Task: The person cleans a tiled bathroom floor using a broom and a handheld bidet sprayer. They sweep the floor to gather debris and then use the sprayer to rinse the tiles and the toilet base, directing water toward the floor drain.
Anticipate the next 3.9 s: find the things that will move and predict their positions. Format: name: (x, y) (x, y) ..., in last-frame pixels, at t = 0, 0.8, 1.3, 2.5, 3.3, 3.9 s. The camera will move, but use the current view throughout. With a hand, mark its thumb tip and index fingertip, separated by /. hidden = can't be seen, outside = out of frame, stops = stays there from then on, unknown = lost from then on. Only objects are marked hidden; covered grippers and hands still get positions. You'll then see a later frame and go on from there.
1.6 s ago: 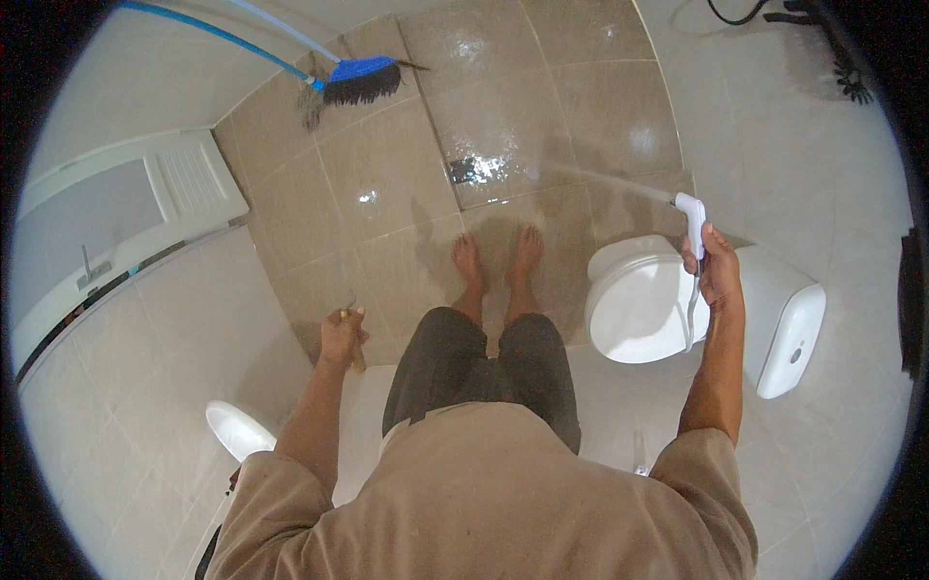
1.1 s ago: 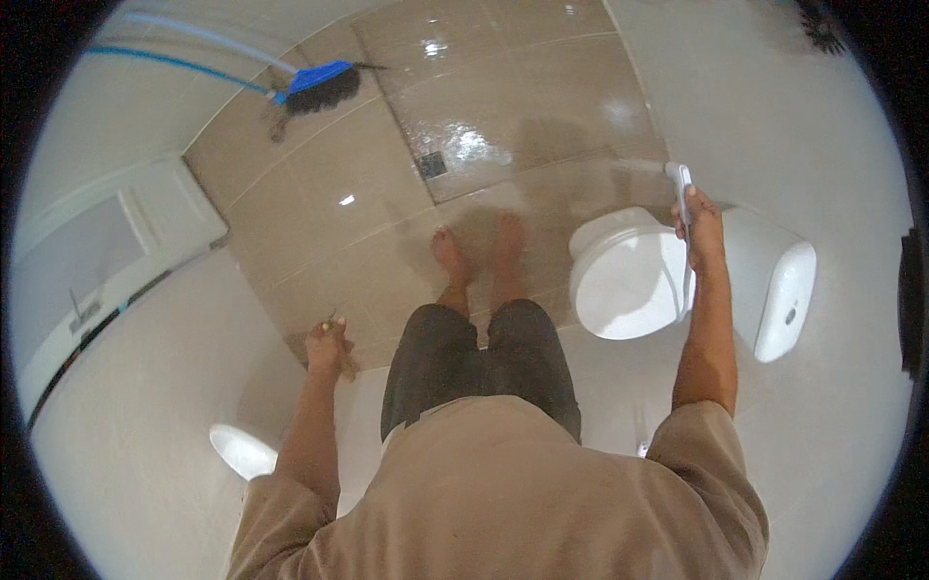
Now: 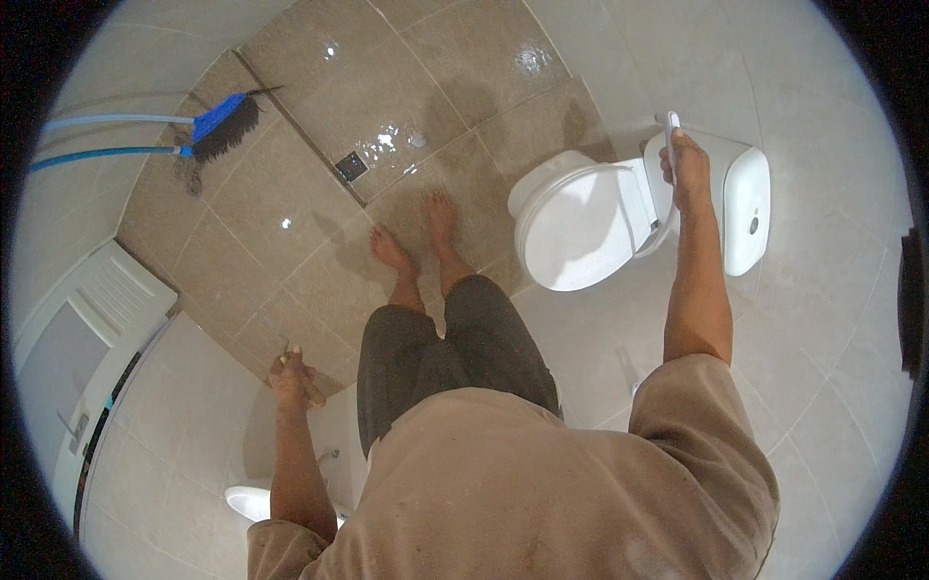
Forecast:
white handheld bidet sprayer: (672, 133) (671, 114) (630, 134) (523, 192) (478, 207) (492, 180)
metal trowel with wooden handle: (283, 344) (287, 341) (290, 340) (291, 351) (309, 322) (442, 150)
left hand: (297, 349)/(298, 357) (298, 346)/(299, 355) (302, 345)/(304, 354) (302, 354)/(302, 364) (318, 326)/(318, 333) (443, 161)/(456, 171)
right hand: (675, 129)/(663, 136) (672, 113)/(663, 115) (636, 126)/(628, 138) (520, 181)/(525, 198) (484, 205)/(483, 211) (494, 196)/(496, 181)

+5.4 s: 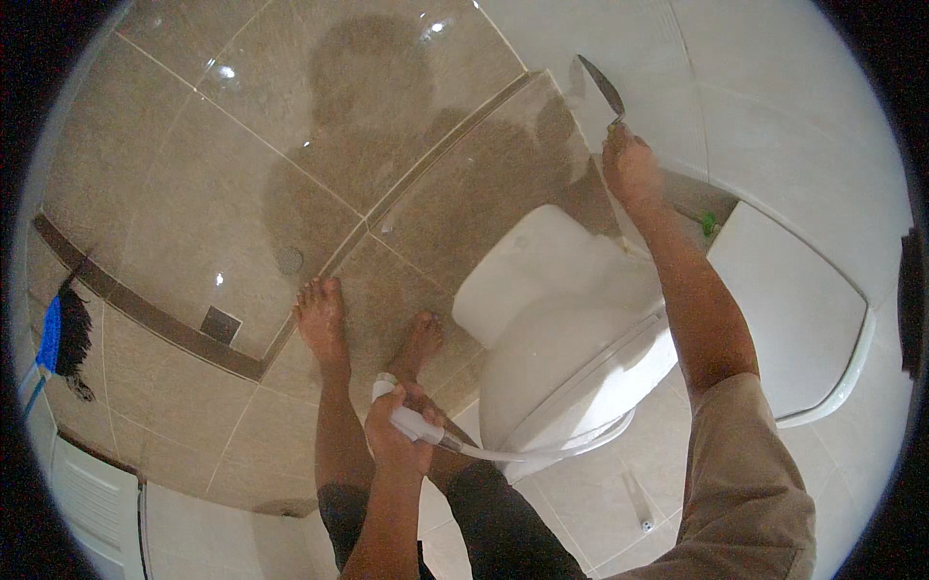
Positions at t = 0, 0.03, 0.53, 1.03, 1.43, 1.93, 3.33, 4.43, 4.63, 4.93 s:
white handheld bidet sprayer: (406, 418) (407, 416) (411, 412) (413, 407) (413, 409) (416, 404) (419, 405) (424, 400) stops
metal trowel with wooden handle: (614, 104) (613, 105) (613, 100) (621, 106) (612, 112) (607, 97) (611, 108) (582, 78) (612, 84) (630, 141)
left hand: (396, 392)/(398, 388) (397, 391)/(400, 388) (398, 384)/(404, 381) (403, 379)/(410, 379) (404, 379)/(410, 377) (408, 370)/(423, 379) (413, 373)/(425, 381) (416, 370)/(428, 376) stops
right hand: (606, 145)/(615, 136) (607, 144)/(616, 134) (609, 142)/(615, 128) (617, 146)/(622, 134) (609, 141)/(613, 137) (610, 135)/(616, 124) (607, 128)/(615, 139) (586, 108)/(590, 101) (612, 125)/(615, 116) (636, 163)/(642, 157)

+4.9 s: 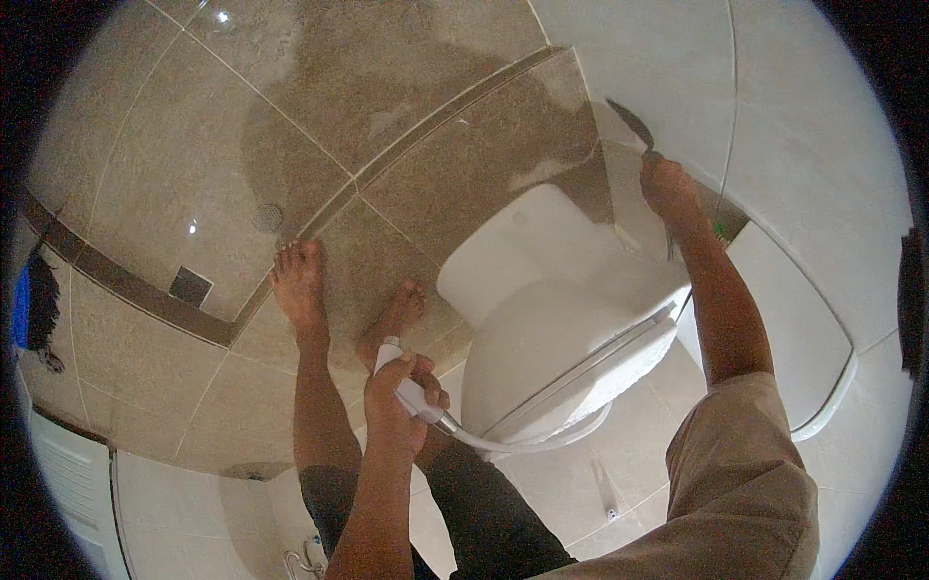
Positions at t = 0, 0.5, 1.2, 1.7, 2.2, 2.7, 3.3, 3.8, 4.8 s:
white handheld bidet sprayer: (406, 389) (407, 391) (410, 390) (406, 394) (405, 384) (386, 426) (418, 468) outside (642, 571)
metal trowel with wooden handle: (643, 136) (584, 46) (601, 4) (643, 45) (396, 347) (342, 374) (390, 460) (293, 496) (534, 561)
left hand: (402, 355)/(412, 360) (403, 357)/(406, 357) (407, 362)/(414, 362) (405, 366)/(414, 363) (373, 357)/(402, 336) (409, 431)/(426, 399) (431, 490)/(427, 451) (396, 474)/(404, 467) (558, 559)/(555, 536)
right hand: (645, 159)/(652, 154) (587, 69)/(594, 65) (592, 45)/(601, 43) (649, 87)/(653, 77) (430, 385)/(421, 336) (416, 464)/(413, 426) (412, 503)/(405, 466) outside/(491, 573) outside/(630, 561)

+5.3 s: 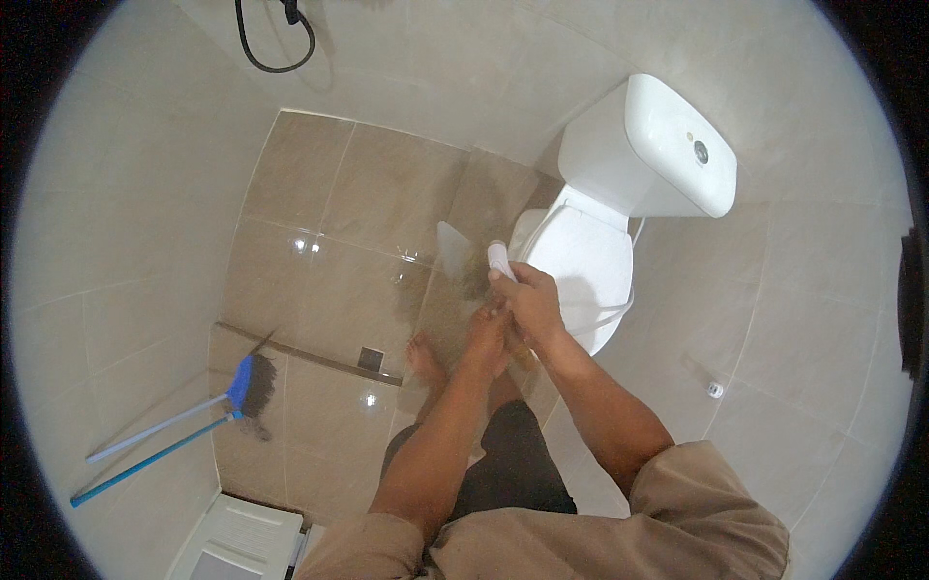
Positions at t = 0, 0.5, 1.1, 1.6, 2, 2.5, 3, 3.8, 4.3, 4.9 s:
white handheld bidet sprayer: (501, 262) (501, 289) (509, 250) (501, 218) (500, 218) (500, 229) (503, 232) (679, 291) (766, 283) (777, 249)
metal trowel with wooden handle: (467, 271) (467, 283) (480, 233) (477, 223) (468, 231) (361, 354) (336, 416) (301, 418) (307, 458) (350, 506)
left hand: (505, 299)/(513, 300) (510, 309)/(515, 310) (512, 269)/(517, 277) (504, 244)/(512, 249) (495, 267)/(500, 266) (392, 369)/(398, 369) (361, 426)/(370, 429) (330, 442)/(335, 442) (338, 473)/(339, 473) (383, 507)/(380, 507)
right hand: (494, 276)/(496, 274) (500, 215)/(493, 226) (521, 231)/(514, 239) (499, 230)/(504, 225) (497, 228)/(504, 225) (498, 240)/(506, 230) (501, 244)/(510, 233) (681, 296)/(667, 291) (772, 283)/(757, 282) (785, 250)/(770, 247)

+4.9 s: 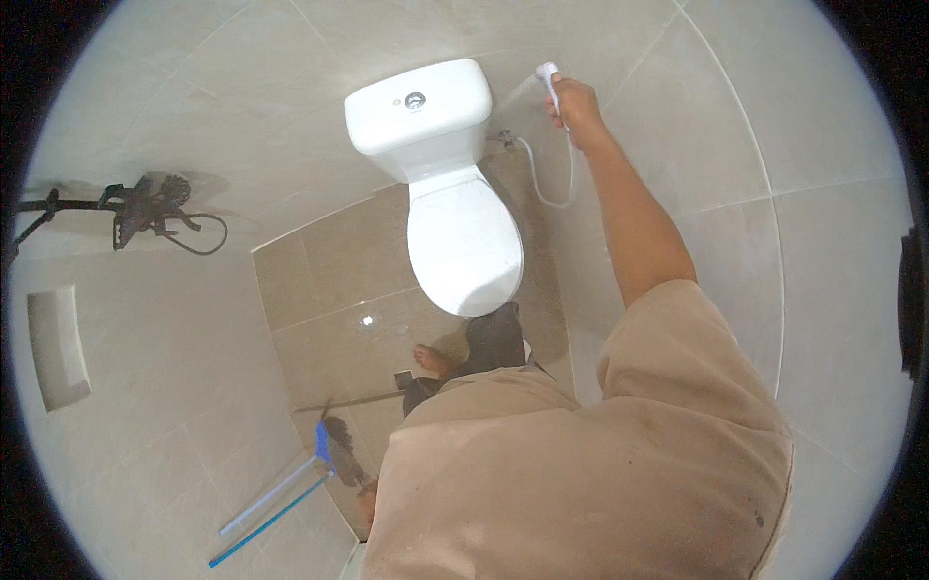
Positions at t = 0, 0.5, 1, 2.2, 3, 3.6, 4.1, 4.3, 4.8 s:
white handheld bidet sprayer: (550, 84) (561, 94) (567, 94) (479, 241) (561, 231) (555, 250) (511, 305) (480, 320) (447, 344)
metal trowel with wooden handle: (353, 474) (349, 465) (358, 462) (377, 477) (360, 465) (366, 466) (370, 460) (370, 461) (377, 471)
left hand: (375, 470)/(379, 472) (376, 472)/(382, 475) (387, 470)/(394, 474) (398, 482)/(405, 485) (384, 475)/(389, 480) (388, 476)/(393, 483) (392, 471)/(397, 477) (393, 473)/(398, 478) (400, 481)/(405, 485)
right hand: (555, 77)/(547, 89) (560, 89)/(554, 98) (570, 94)/(559, 99) (473, 233)/(483, 248) (552, 212)/(557, 229) (544, 235)/(551, 250) (505, 300)/(510, 305) (481, 316)/(485, 320) (442, 340)/(455, 347)

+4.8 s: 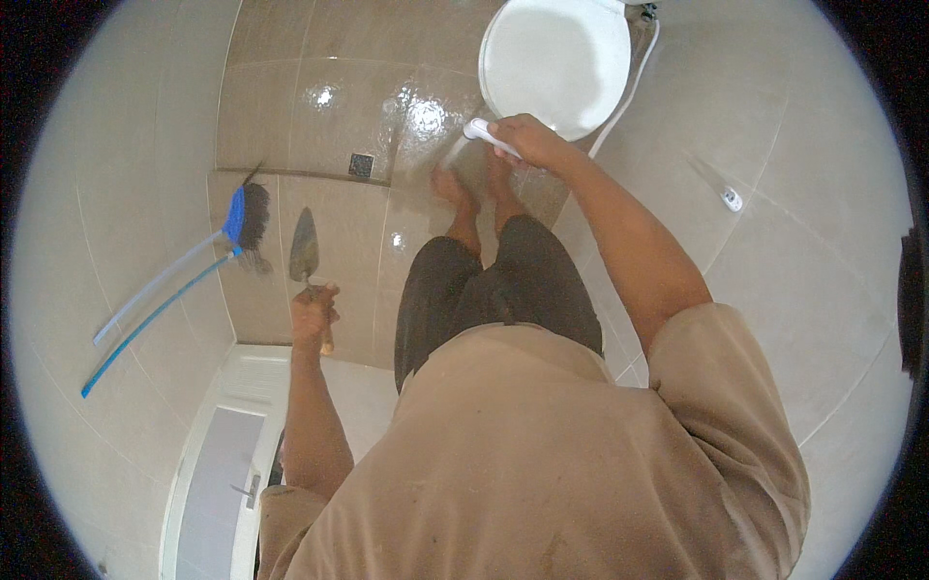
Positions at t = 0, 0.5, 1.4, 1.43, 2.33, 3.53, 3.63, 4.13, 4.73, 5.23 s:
white handheld bidet sprayer: (488, 136) (479, 138) (494, 173) (493, 175) (534, 167) (496, 141) (480, 132) (466, 27) (474, 19) (478, 23)
metal trowel with wooden handle: (305, 265) (315, 288) (335, 309) (338, 315) (336, 327) (316, 316) (325, 329) (437, 377) (484, 386) (515, 376)
left hand: (332, 286)/(334, 293) (341, 307)/(344, 313) (365, 325)/(369, 332) (368, 331)/(372, 338) (363, 347)/(363, 357) (345, 336)/(346, 337) (353, 338)/(357, 341) (468, 369)/(473, 371) (511, 372)/(523, 373) (539, 359)/(553, 358)
right hand: (489, 128)/(493, 145) (476, 141)/(489, 137) (493, 166)/(500, 179) (490, 167)/(498, 181) (529, 161)/(538, 176) (497, 131)/(506, 145) (482, 119)/(490, 138) (470, 7)/(457, 39) outside/(470, 30) (475, 3)/(469, 31)

